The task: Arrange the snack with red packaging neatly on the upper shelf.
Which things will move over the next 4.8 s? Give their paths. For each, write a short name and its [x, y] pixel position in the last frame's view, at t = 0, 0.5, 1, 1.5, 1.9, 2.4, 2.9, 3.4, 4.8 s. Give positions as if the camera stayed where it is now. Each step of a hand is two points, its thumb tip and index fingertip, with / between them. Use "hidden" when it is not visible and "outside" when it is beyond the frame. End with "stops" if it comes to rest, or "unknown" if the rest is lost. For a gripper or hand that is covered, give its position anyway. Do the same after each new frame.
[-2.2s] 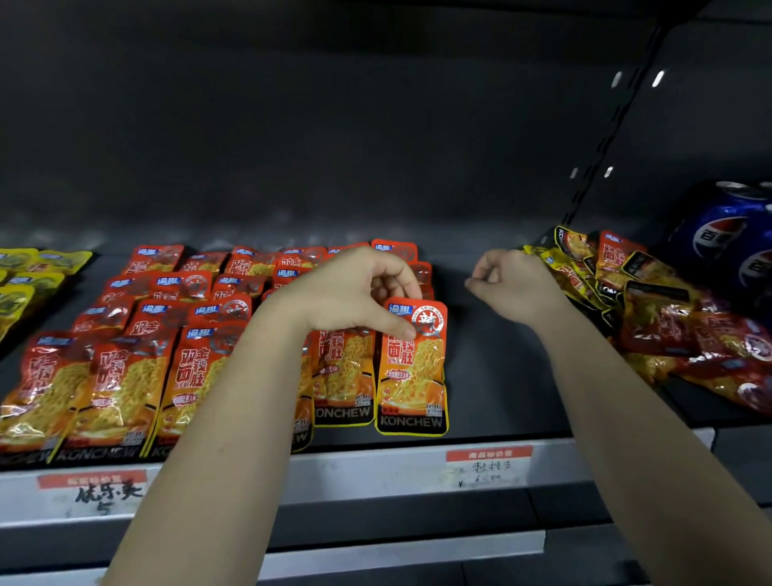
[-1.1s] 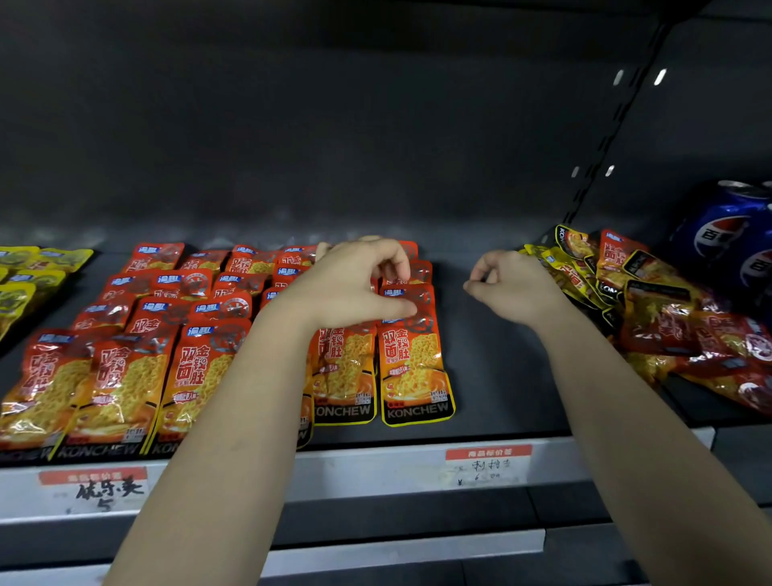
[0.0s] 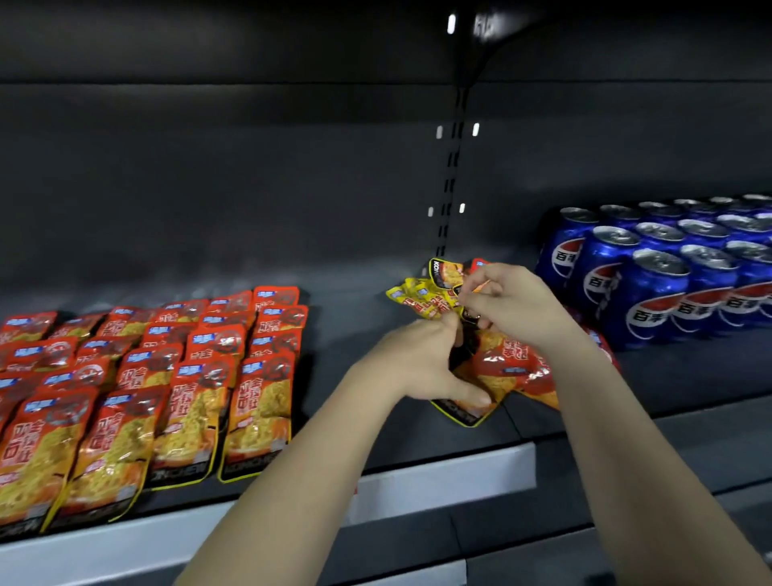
red snack packet: [473, 387] [458, 381] [439, 289] [524, 257] [518, 263] [464, 274] [356, 279] [334, 313] [315, 291]
red snack packet: [507, 353] [507, 353] [507, 353] [507, 353] [503, 370] [396, 298] [254, 261] [240, 270] [263, 292]
left hand: [488, 399]/[457, 342] [460, 376]/[455, 357] [438, 289]/[430, 283] [452, 354]/[501, 348] [469, 382]/[499, 337] [396, 324]/[391, 292] [246, 263]/[237, 246] [235, 270]/[231, 250] [282, 285]/[260, 240]
right hand: [462, 296]/[462, 299] [483, 288]/[478, 290] [442, 284]/[441, 271] [525, 239]/[521, 246] [519, 241]/[523, 255] [458, 257]/[460, 254] [345, 272]/[353, 257] [335, 306]/[338, 296] [355, 291]/[352, 281]

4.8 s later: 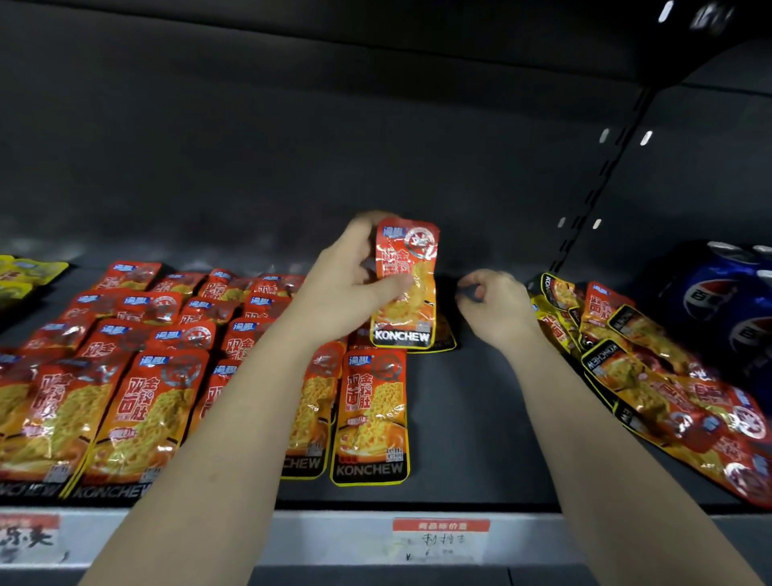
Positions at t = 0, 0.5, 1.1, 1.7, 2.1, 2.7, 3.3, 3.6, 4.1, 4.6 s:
red snack packet: [405, 284] [439, 329] [435, 337] [436, 343] [441, 337] stops
red snack packet: [645, 393] [645, 393] [645, 393] [645, 393] [645, 393] [645, 393] [645, 393] [708, 400] [632, 365] [620, 287]
left hand: [414, 279]/[399, 226] [449, 334]/[447, 281] [441, 334]/[440, 272] [433, 339]/[437, 296] [410, 294]/[412, 272] [392, 273]/[390, 252] [482, 314]/[484, 297] [558, 309]/[560, 299] [564, 287]/[561, 299] [549, 293]/[513, 251]
right hand: [461, 295]/[456, 283] [473, 300]/[465, 288] [472, 305]/[473, 300] [471, 308]/[473, 304] [468, 311]/[470, 306] [470, 312]/[471, 304] [552, 315]/[551, 312] [604, 376]/[595, 340] [595, 322]/[605, 319] [599, 307]/[612, 296]

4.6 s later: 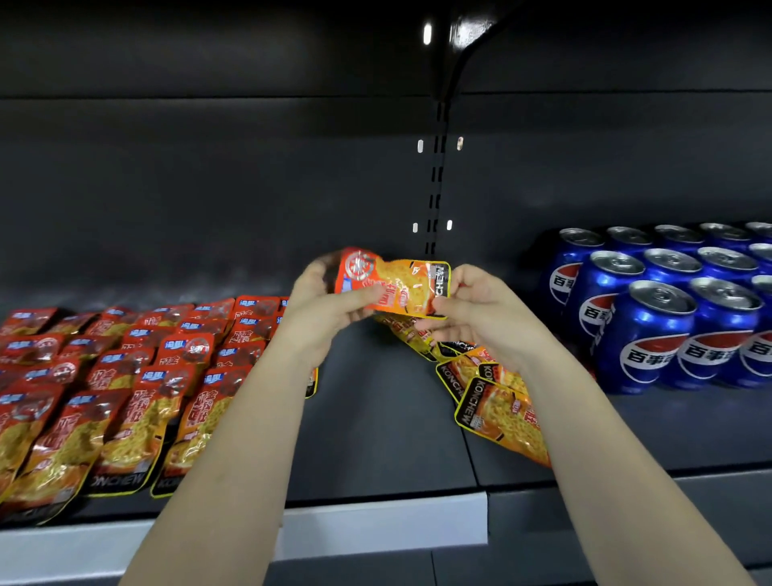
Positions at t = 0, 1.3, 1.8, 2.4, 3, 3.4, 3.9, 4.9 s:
red snack packet: [393, 285] [349, 304] [343, 304] [341, 301] [257, 297] [218, 298] [202, 288] [194, 305]
red snack packet: [509, 422] hidden [463, 340] [424, 242] [344, 261] [310, 323] [275, 378] [273, 389]
left hand: [382, 296]/[358, 260] [357, 267]/[357, 270] [351, 264]/[351, 268] [348, 263]/[349, 267] [281, 274]/[262, 262] [249, 307]/[226, 272] [235, 295]/[216, 266] [229, 286]/[194, 241]

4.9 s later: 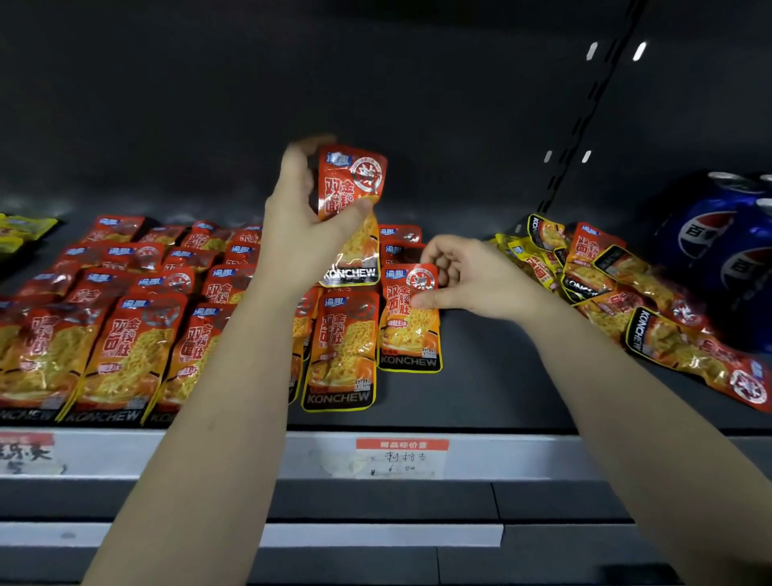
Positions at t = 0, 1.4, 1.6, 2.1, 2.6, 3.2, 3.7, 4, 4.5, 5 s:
red snack packet: [350, 217] [417, 343] [416, 345] [414, 349] [408, 360] stops
red snack packet: [410, 318] hidden hidden hidden [415, 278] stops
red snack packet: [645, 282] [645, 282] [645, 282] [645, 282] [645, 282] [645, 282] [619, 257] [640, 264] [587, 213] [556, 190]
left hand: [373, 201]/[333, 145] [427, 341]/[443, 285] [431, 343]/[441, 285] [428, 346]/[433, 291] [419, 267]/[409, 243] [400, 249]/[396, 235] [471, 232]/[469, 214] [533, 236]/[529, 218] [557, 269]/[543, 219] [521, 207]/[515, 186]
right hand: [408, 307]/[422, 278] [460, 252]/[461, 246] [459, 252]/[461, 246] [456, 257]/[459, 250] [455, 261]/[456, 259] [469, 261]/[470, 260] [621, 260]/[614, 246] [628, 270]/[624, 248] [578, 202]/[582, 199] [578, 286]/[572, 277]

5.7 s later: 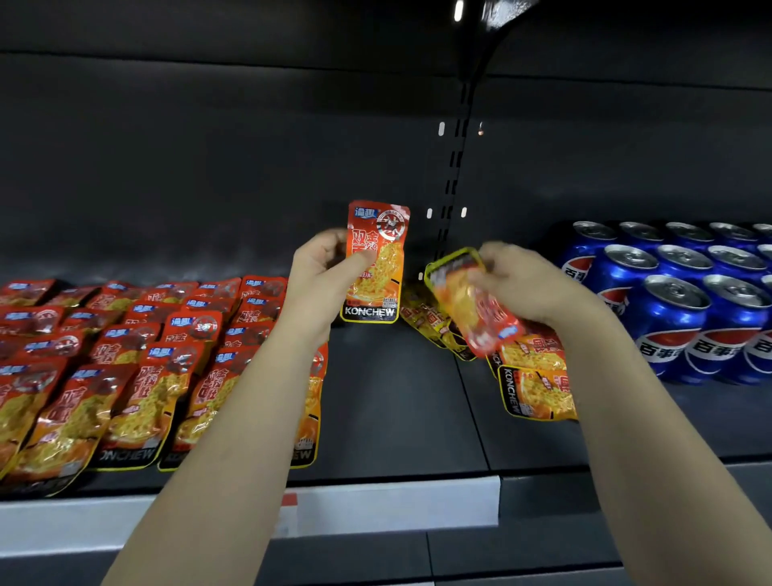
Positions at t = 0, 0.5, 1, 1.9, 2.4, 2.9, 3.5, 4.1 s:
red snack packet: [375, 262] [323, 234] [269, 227] [268, 256] [268, 258] [271, 261] [274, 262] [326, 281]
red snack packet: [473, 302] [439, 275] [386, 289] [354, 297] [345, 305] [349, 308] [350, 311] [354, 286]
left hand: [373, 253]/[373, 240] [325, 223]/[325, 214] [279, 212]/[275, 203] [273, 246]/[273, 236] [270, 248]/[266, 231] [272, 249]/[268, 232] [274, 251]/[268, 235] [317, 269]/[314, 212]
right hand: [463, 275]/[471, 277] [428, 308]/[436, 288] [388, 268]/[392, 251] [368, 276]/[352, 280] [349, 301]/[341, 288] [348, 300]/[355, 284] [349, 302]/[363, 291] [378, 282]/[372, 280]

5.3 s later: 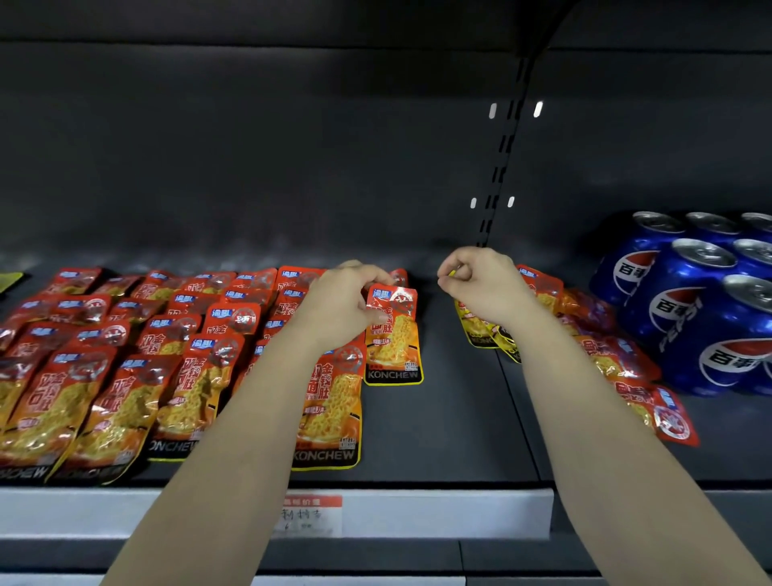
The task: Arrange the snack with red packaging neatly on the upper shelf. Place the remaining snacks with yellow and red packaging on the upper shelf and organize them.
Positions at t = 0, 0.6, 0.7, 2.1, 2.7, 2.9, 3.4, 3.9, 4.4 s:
red snack packet: [393, 335] [401, 351] [401, 351] [401, 351] [401, 351] [401, 351] [401, 351] [401, 351] hidden
yellow snack packet: [478, 326] [478, 326] [478, 326] [484, 304] [482, 270] [511, 255] [512, 255] [474, 250] [241, 253]
yellow snack packet: hidden hidden hidden [505, 332] [505, 332] [505, 332] [484, 317] [404, 278] outside
left hand: [388, 319]/[394, 282] [386, 314]/[396, 282] [389, 304]/[397, 278] [468, 288]/[467, 285] [434, 248]/[437, 242] [456, 296]/[454, 286] [465, 299]/[452, 294] [360, 265]/[409, 271] [130, 255]/[174, 252]
right hand: [442, 278]/[438, 280] [442, 278]/[438, 279] [443, 276]/[438, 277] [503, 272]/[493, 275] [474, 270]/[470, 266] [505, 245]/[501, 252] [505, 246]/[505, 253] [464, 242]/[467, 244] [232, 230]/[250, 238]

